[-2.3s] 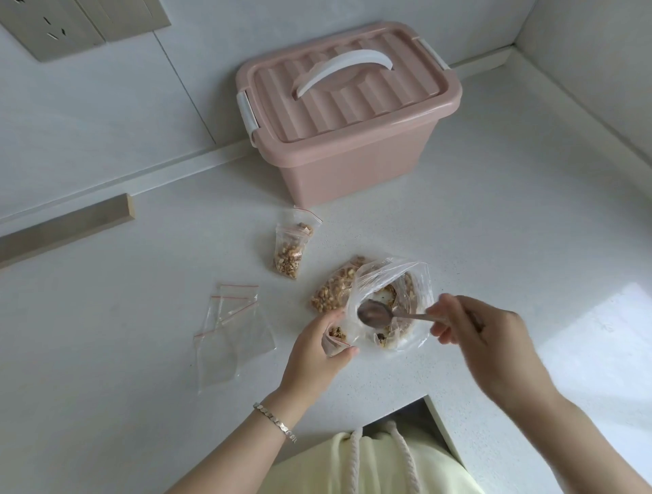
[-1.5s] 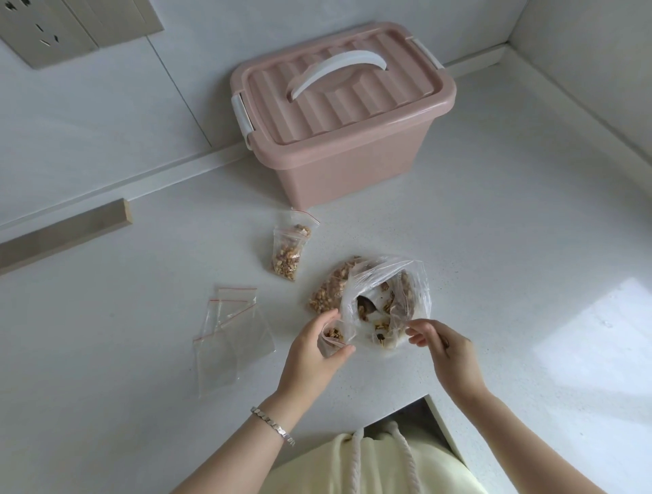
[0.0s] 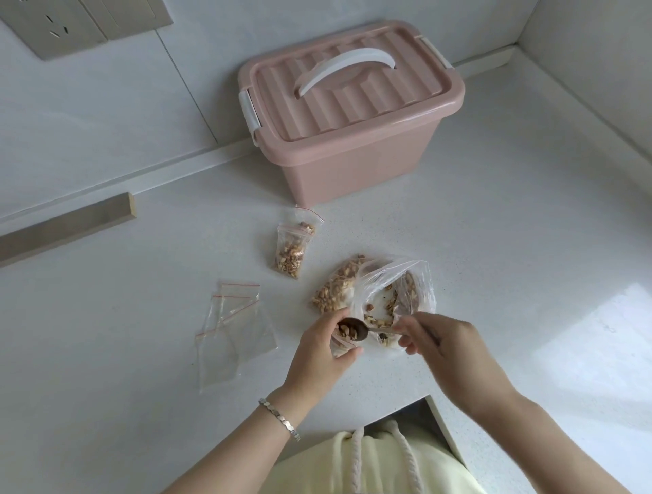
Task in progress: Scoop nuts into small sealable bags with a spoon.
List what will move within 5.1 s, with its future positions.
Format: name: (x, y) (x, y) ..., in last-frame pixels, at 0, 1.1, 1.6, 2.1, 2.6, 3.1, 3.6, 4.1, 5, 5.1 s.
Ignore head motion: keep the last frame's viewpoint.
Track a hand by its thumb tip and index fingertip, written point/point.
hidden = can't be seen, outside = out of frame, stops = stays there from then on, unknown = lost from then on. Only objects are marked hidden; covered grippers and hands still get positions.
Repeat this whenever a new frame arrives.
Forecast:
metal spoon: (384, 330) (404, 350) (431, 334) (399, 323) (421, 322) (425, 331) (429, 335) (434, 340) (428, 340) (430, 343)
small clear zip bag: (343, 340) (340, 337) (338, 337) (341, 340) (328, 333) (292, 258) (294, 272) stops
small clear zip bag: (250, 330) (250, 330) (250, 330) (250, 330) (250, 330) (250, 330) (257, 330) (291, 336) (373, 335) (374, 333)
left hand: (361, 350)/(353, 311) (356, 349)/(347, 309) (354, 349)/(345, 309) (358, 352)/(347, 308) (345, 337)/(332, 306) (302, 253)/(282, 239) (260, 322)/(242, 299) (298, 306)/(281, 313) (371, 319)/(383, 319) (371, 320)/(378, 317)
right hand: (403, 316)/(391, 335) (435, 343)/(417, 355) (478, 330)/(453, 339) (431, 297)/(413, 321) (470, 313)/(441, 326) (456, 311)/(444, 339) (449, 302)/(444, 341) (443, 307)/(419, 333) (376, 328)/(372, 326) (370, 330)/(366, 327)

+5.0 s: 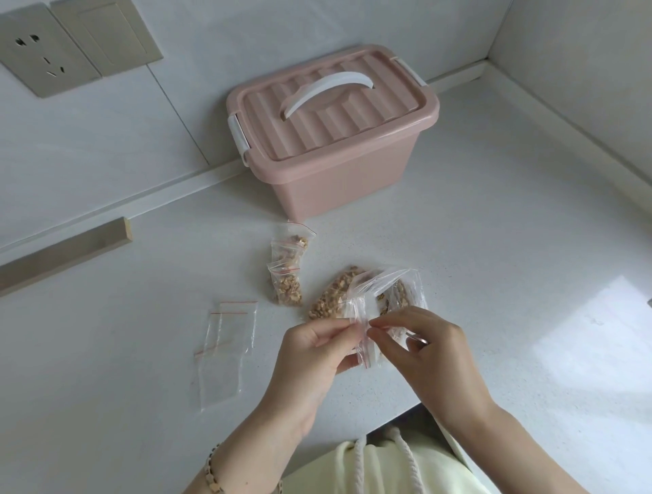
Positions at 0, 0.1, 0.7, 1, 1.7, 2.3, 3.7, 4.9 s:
metal spoon: (418, 341) (419, 344) (428, 346) (428, 351) (425, 349) (445, 350) (430, 334) (402, 284)
small clear zip bag: (359, 336) (359, 333) (354, 319) (353, 318) (351, 332) (369, 339) (377, 351) (342, 309)
left hand: (363, 325)/(374, 324) (363, 326)/(369, 323) (370, 330)/(380, 322) (377, 331)/(382, 323) (370, 328)/(380, 334) (362, 336)/(366, 351) (406, 369)/(380, 321) (353, 317)/(340, 305)
right hand: (368, 333)/(363, 332) (362, 336)/(358, 333) (364, 347)/(364, 330) (364, 347)/(358, 332) (365, 344)/(359, 346) (380, 332)/(386, 343) (388, 343)/(395, 350) (415, 302)/(406, 291)

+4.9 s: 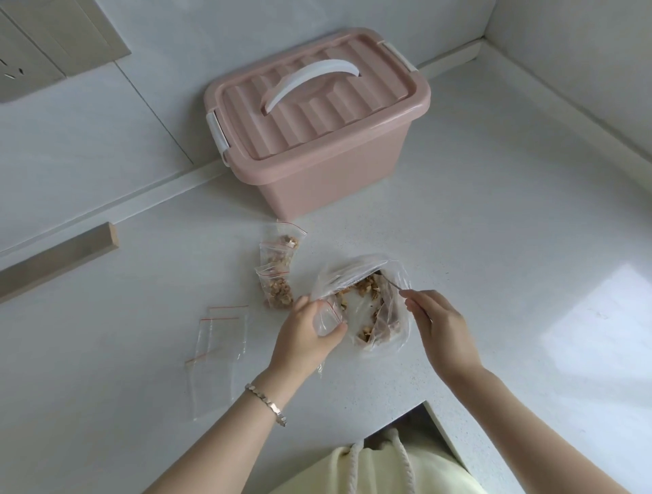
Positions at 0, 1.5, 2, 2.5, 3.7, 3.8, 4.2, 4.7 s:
metal spoon: (394, 285) (396, 346) (416, 332) (374, 341) (390, 342) (390, 349) (396, 349) (410, 337)
small clear zip bag: (327, 320) (319, 341) (326, 349) (332, 357) (319, 361) stops
left hand: (345, 321)/(332, 307) (339, 345)/(330, 319) (342, 364)/(324, 325) (350, 372)/(329, 326) (341, 375)/(318, 333) (341, 373)/(318, 332) (341, 376)/(320, 332) (347, 380)/(322, 330)
right hand: (408, 304)/(399, 292) (432, 345)/(410, 351) (469, 309)/(440, 328) (396, 304)/(382, 334) (414, 342)/(402, 344) (416, 345)/(401, 349) (437, 339)/(414, 351) (466, 313)/(439, 332)

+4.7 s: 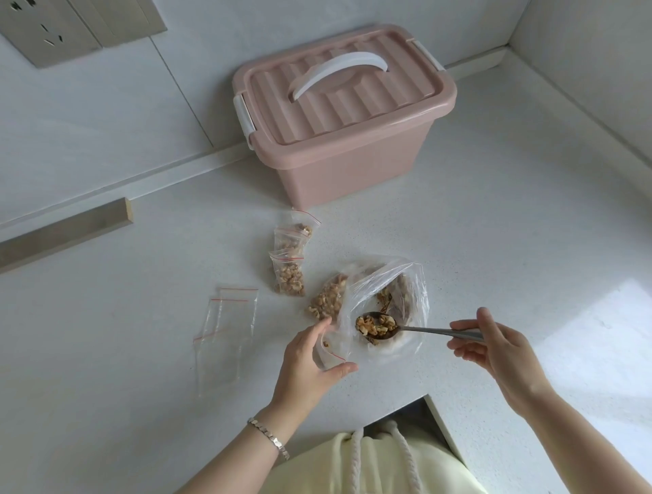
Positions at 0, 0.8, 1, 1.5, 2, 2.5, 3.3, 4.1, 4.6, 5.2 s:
metal spoon: (420, 330) (430, 321) (428, 312) (382, 327) (407, 328) (422, 323) (401, 323) (420, 318) (406, 356) (431, 330)
right hand: (478, 310)/(449, 326) (477, 300)/(452, 316) (460, 315)/(445, 315) (401, 321)/(386, 326) (452, 321)/(431, 330) (480, 290)/(450, 315) (445, 307)/(421, 324) (436, 299)/(431, 319) (440, 335)/(420, 354) (491, 302)/(461, 326)

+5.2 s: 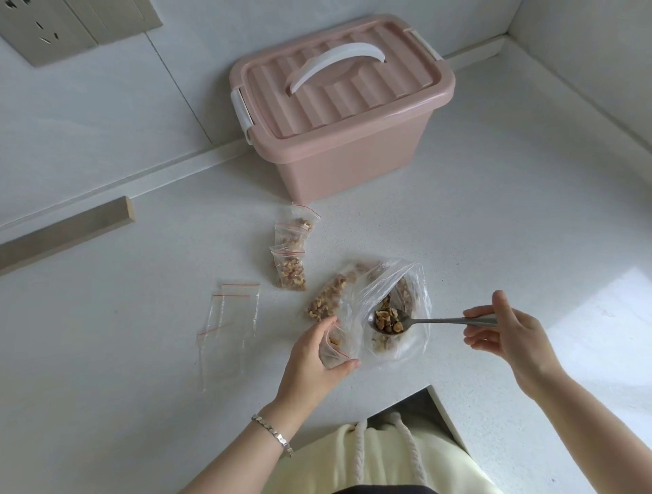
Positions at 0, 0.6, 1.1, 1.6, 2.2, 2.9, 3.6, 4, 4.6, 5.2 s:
metal spoon: (433, 321) (379, 329) (421, 317) (373, 334) (418, 325) (430, 332) (405, 312) (383, 313) (394, 324) (392, 331)
left hand: (358, 362)/(340, 316) (355, 357)/(339, 317) (351, 358)/(336, 319) (350, 358)/(335, 321) (350, 359)/(335, 322) (358, 361)/(346, 324) (352, 357)/(343, 327) (351, 357)/(342, 328) (358, 358)/(356, 333) (353, 363)/(352, 333)
right hand: (493, 292)/(463, 316) (409, 311)/(392, 330) (451, 310)/(432, 319) (394, 320)/(378, 332) (460, 316)/(436, 327) (491, 297)/(462, 323) (449, 301)/(423, 318) (418, 301)/(397, 320) (420, 308)/(406, 328) (427, 314)/(409, 334)

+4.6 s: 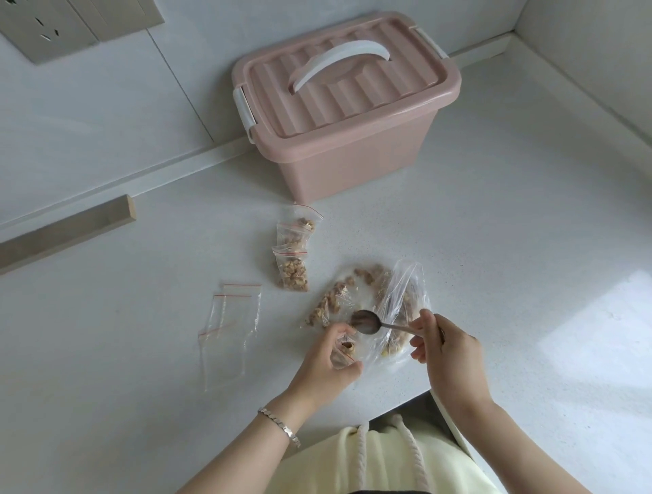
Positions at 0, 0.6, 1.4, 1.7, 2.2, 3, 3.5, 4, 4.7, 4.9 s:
metal spoon: (397, 327) (396, 334) (391, 353) (412, 333) (437, 335) (410, 253) (462, 283) (427, 283) (445, 299) (441, 300)
large clear plastic bag of nuts: (373, 309) (373, 309) (373, 309) (373, 309) (373, 309) (371, 317) (378, 316) (409, 322) (389, 319) (383, 317)
small clear zip bag: (345, 351) (342, 351) (338, 355) (322, 347) (282, 283) (283, 289) stops
left hand: (360, 361)/(359, 335) (356, 366)/(354, 336) (358, 365)/(349, 332) (340, 351)/(323, 322) (309, 285)/(259, 257) (328, 304)/(325, 302) (319, 312)/(327, 312) (367, 284)/(370, 288) (367, 288)/(357, 272) (364, 276)/(355, 286)
right hand: (424, 311)/(409, 332) (431, 317)/(412, 337) (424, 343)/(411, 364) (472, 332)/(437, 340) (484, 329)/(459, 337) (367, 270)/(337, 255) (386, 286)/(375, 282) (395, 295)/(394, 276) (370, 276)/(402, 269) (370, 278)/(387, 269)

